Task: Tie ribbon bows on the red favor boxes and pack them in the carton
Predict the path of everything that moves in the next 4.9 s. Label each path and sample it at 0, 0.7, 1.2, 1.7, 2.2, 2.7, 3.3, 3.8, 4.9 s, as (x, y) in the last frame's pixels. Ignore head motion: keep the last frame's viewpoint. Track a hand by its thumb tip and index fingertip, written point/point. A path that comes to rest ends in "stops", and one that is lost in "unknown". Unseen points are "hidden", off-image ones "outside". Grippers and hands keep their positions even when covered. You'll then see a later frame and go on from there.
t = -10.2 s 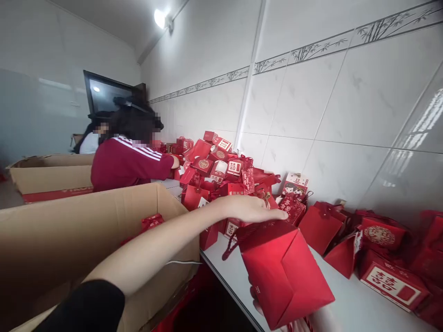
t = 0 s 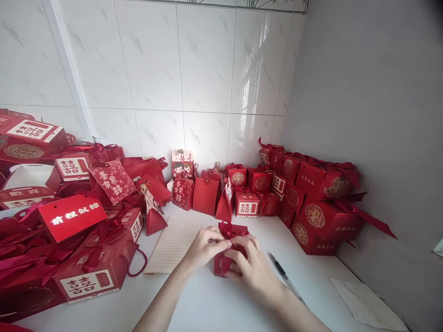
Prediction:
red favor box with gold medallion and ribbon bow: (230, 252) (232, 253) (225, 262) (227, 260) (228, 259) (231, 264) (231, 264) (233, 262) (232, 259)
left hand: (230, 240)/(226, 257) (227, 242)/(236, 238) (223, 247)/(227, 250) (226, 246)/(228, 250) (227, 245)/(228, 249) (227, 243)/(229, 248) (229, 242)/(230, 247) (228, 242)/(230, 247) (228, 238)/(230, 244)
right hand: (228, 259)/(225, 252) (233, 273)/(217, 269) (230, 282)/(221, 287) (229, 285)/(218, 289) (226, 291)/(217, 296) (249, 243)/(244, 233) (244, 233)/(245, 245) (246, 243)/(259, 269) (259, 279)/(267, 282)

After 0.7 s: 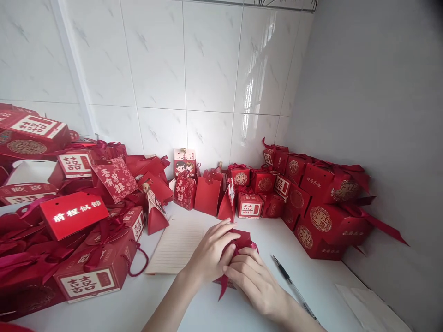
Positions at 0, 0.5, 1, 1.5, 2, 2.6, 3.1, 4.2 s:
red favor box with gold medallion and ribbon bow: (235, 255) (228, 264) (231, 262) (232, 262) (234, 266) (234, 267) (235, 265) (235, 262)
left hand: (230, 244)/(240, 240) (226, 249)/(230, 252) (230, 248)/(232, 252) (230, 247)/(232, 251) (231, 244)/(232, 250) (232, 244)/(233, 249) stops
right hand: (237, 276)/(221, 272) (234, 286)/(225, 291) (233, 289)/(221, 293) (230, 295)/(221, 301) (253, 245)/(248, 235) (248, 236)/(248, 248) (250, 246)/(264, 273) (263, 283)/(272, 287)

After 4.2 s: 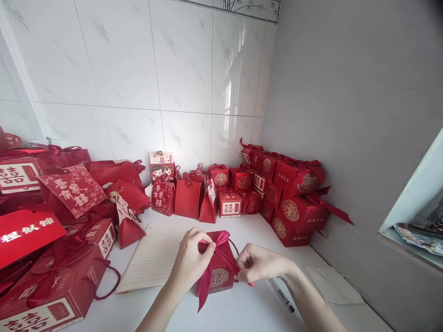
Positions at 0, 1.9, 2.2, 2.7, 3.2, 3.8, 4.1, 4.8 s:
left hand: (211, 242)/(213, 248) (211, 246)/(216, 247) (210, 242)/(215, 245) (210, 242)/(215, 246) (212, 243)/(217, 247) (198, 227)/(192, 241) (205, 235)/(195, 248) (202, 236)/(195, 249)
right hand: (242, 280)/(250, 282) (203, 284)/(203, 321) (200, 286)/(207, 325) outside (231, 227)/(235, 239) (222, 236)/(231, 248) (223, 235)/(231, 247) (227, 233)/(234, 246)

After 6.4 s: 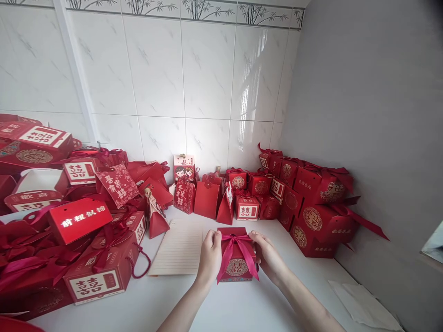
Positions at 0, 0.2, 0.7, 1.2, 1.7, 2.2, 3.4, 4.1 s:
red favor box with gold medallion and ribbon bow: (236, 255) (236, 255) (235, 256) (236, 254) (235, 256) (235, 256) (217, 258) (225, 264)
left hand: (222, 228)/(218, 243) (220, 229)/(218, 243) (224, 230)/(213, 242) (225, 240)/(214, 245) (221, 228)/(213, 245) (225, 236)/(218, 249) (208, 228)/(198, 235) (224, 247)/(226, 247)
right hand: (248, 234)/(255, 246) (248, 233)/(255, 245) (246, 232)/(253, 246) (249, 235)/(256, 245) (248, 233)/(252, 246) (246, 234)/(254, 248) (236, 247)/(237, 252) (250, 238)/(253, 245)

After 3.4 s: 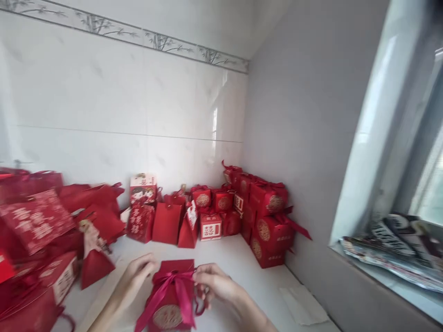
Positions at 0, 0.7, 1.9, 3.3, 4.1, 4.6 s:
red favor box with gold medallion and ribbon bow: (171, 297) (180, 301) (179, 300) (184, 294) (182, 301) (186, 290)
left hand: (161, 262)/(148, 272) (178, 281)/(181, 281) (181, 276)/(183, 279) (181, 278)/(184, 279) (163, 257)/(155, 283) (175, 267)/(165, 283)
right hand: (191, 278)/(195, 283) (206, 264)/(211, 271) (180, 330)/(181, 316) outside (192, 252)/(204, 267) (197, 255)/(208, 268)

